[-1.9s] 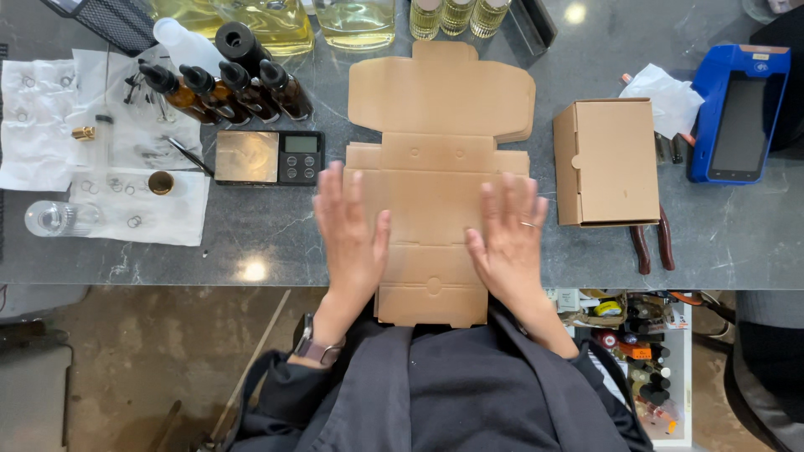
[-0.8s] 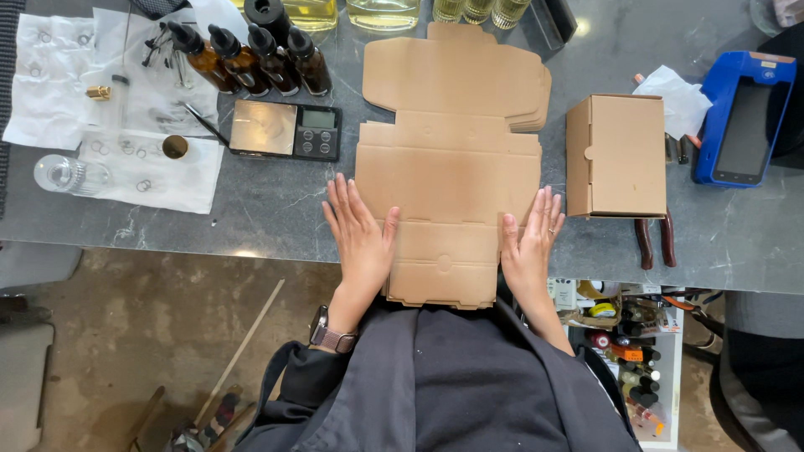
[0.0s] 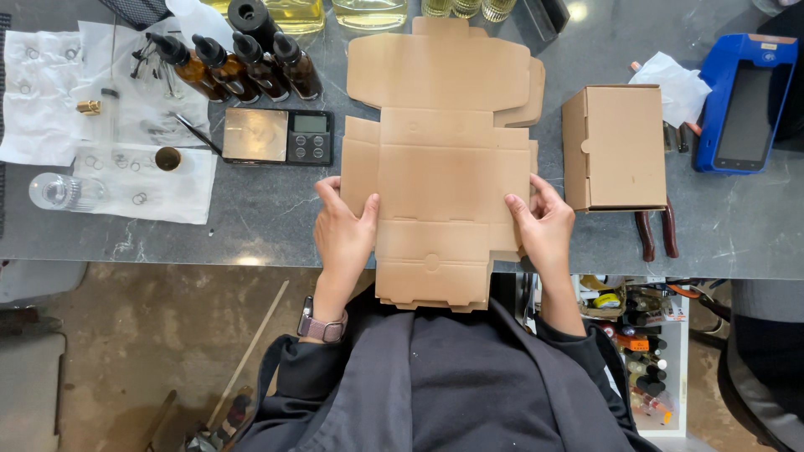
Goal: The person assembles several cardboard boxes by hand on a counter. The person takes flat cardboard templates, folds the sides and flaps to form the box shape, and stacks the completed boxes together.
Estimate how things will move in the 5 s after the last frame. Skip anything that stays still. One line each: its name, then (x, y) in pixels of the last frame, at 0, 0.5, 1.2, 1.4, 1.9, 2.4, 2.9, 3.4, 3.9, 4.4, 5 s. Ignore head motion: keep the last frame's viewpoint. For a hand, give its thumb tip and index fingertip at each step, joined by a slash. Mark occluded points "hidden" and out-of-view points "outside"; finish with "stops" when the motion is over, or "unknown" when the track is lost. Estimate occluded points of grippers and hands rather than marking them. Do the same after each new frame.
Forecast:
brown cardboard box template: (436, 176) (436, 174) (444, 175) (441, 176) (437, 179) (437, 182) (435, 183) (437, 185) (453, 187) stops
left hand: (374, 198)/(341, 183) (373, 202)/(351, 173) (407, 213)/(409, 167) (350, 204)/(358, 168) (349, 227)/(359, 202) (349, 240)/(357, 226) (357, 256)/(358, 226) (363, 220)/(355, 226) (397, 217)/(378, 221) (415, 225)/(395, 228) (394, 249)/(410, 201)
right hand: (509, 196)/(528, 176) (505, 199)/(523, 174) (489, 199)/(496, 168) (517, 203)/(535, 176) (517, 239)/(511, 212) (508, 251)/(506, 229) (528, 226)/(519, 225) (520, 219)/(518, 227) (500, 225)/(515, 216) (500, 248)/(492, 239) (509, 258)/(503, 233)

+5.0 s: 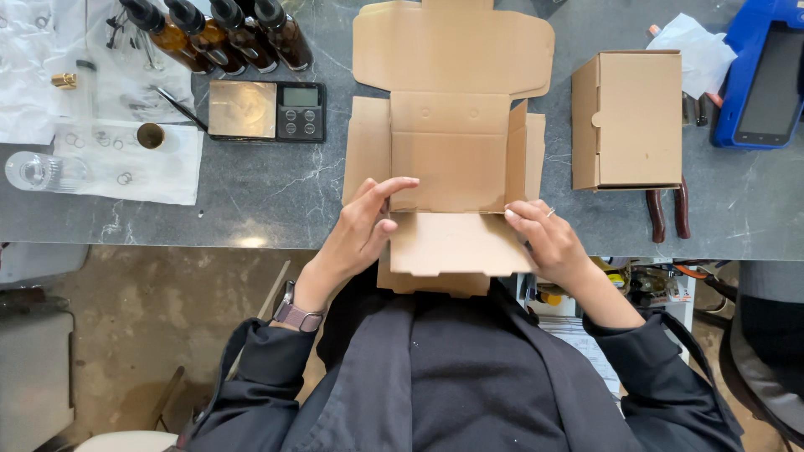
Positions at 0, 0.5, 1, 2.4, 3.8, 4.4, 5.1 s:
brown cardboard box template: (450, 163) (450, 147) stops
left hand: (391, 231)/(409, 180) (402, 209)/(391, 190) (403, 200)/(407, 189) (398, 213)/(403, 210) (400, 215)/(409, 213) (401, 217)/(408, 213) (378, 128)/(377, 91)
right hand: (513, 239)/(508, 213) (506, 208)/(536, 179) (482, 210)/(494, 186) (470, 218)/(471, 196) (448, 212)/(450, 211) (571, 189)/(563, 186) (548, 115)/(533, 79)

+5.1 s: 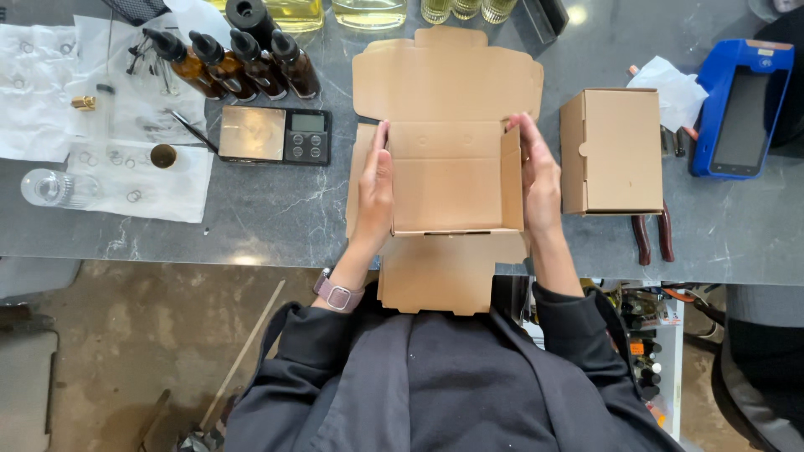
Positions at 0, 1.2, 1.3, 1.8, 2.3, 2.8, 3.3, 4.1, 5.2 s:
brown cardboard box template: (447, 173) (454, 164) (454, 171) (449, 181) (455, 180) (462, 185) (463, 198) stops
left hand: (382, 154)/(381, 121) (388, 152)/(417, 147) (394, 154)/(417, 148) (395, 153)/(364, 130) (393, 147)/(368, 141) (396, 173)/(393, 150) (380, 206)/(399, 164) (381, 193)/(397, 162) (404, 221)/(388, 166)
right hand: (539, 146)/(524, 114) (542, 158)/(547, 126) (534, 161)/(526, 139) (507, 160)/(512, 156) (526, 155)/(538, 171) (533, 151)/(548, 157) (547, 200)/(542, 195) (548, 179)/(534, 166) (527, 209)/(529, 177)

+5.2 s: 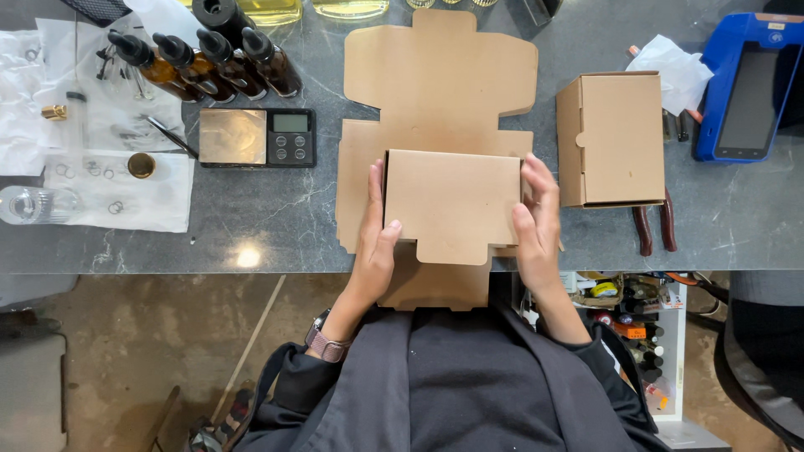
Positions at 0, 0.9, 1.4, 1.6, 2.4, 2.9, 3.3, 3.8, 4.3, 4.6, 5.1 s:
brown cardboard box template: (452, 198) (447, 197) (446, 196) (447, 195) (447, 194) (439, 193) (655, 106) (663, 119) (665, 130) stops
left hand: (393, 223)/(374, 165) (391, 224)/(374, 174) (412, 240)/(373, 183) (411, 237)/(365, 185) (411, 237)/(369, 180) (393, 227)/(372, 181) (422, 232)/(422, 189) (418, 219)/(414, 184) (373, 207)/(327, 174) (377, 217)/(332, 181) (380, 220)/(336, 182)
right hand: (522, 205)/(523, 170) (445, 275)/(408, 172) (444, 251)/(399, 175) (448, 254)/(397, 179) (443, 261)/(387, 194) (473, 247)/(423, 171) (592, 167)/(674, 86) (604, 150)/(680, 103) (492, 218)/(531, 173) (493, 209)/(525, 167) (489, 219)/(526, 173)

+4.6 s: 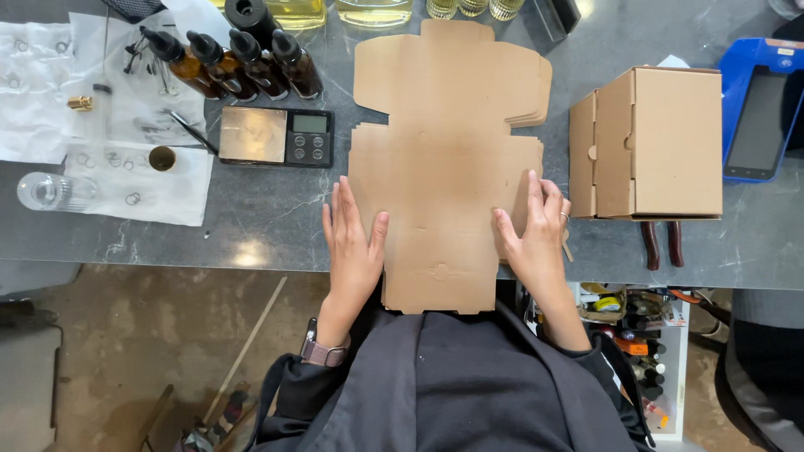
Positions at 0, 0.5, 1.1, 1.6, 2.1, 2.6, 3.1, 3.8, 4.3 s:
left hand: (386, 215)/(343, 178) (389, 218)/(347, 179) (392, 222)/(354, 181) (375, 221)/(319, 173) (379, 215)/(337, 175) (378, 215)/(360, 163) (411, 219)/(408, 167) (360, 228)/(344, 189) (371, 261)/(367, 237)
right hand: (499, 214)/(533, 173) (495, 223)/(533, 179) (492, 233)/(548, 181) (527, 226)/(565, 182) (516, 202)/(537, 179) (501, 205)/(513, 180) (477, 212)/(478, 178) (506, 251)/(509, 216) (511, 266)/(510, 239)

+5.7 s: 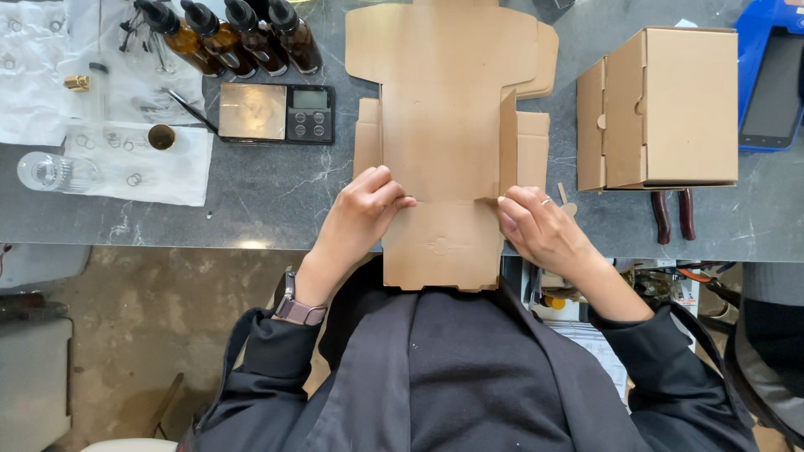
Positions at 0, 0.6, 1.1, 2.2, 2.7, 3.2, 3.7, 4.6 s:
left hand: (413, 198)/(396, 202) (377, 222)/(393, 170) (383, 214)/(381, 189) (402, 195)/(406, 193) (399, 204)/(407, 199) (401, 207)/(404, 207) (399, 207)/(406, 206) (405, 149)/(371, 101)
right hand: (503, 214)/(500, 197) (511, 220)/(501, 210) (507, 211)/(515, 191) (487, 210)/(479, 194) (492, 212)/(479, 199) (491, 211)/(480, 208) (443, 204)/(445, 207) (524, 142)/(529, 103)

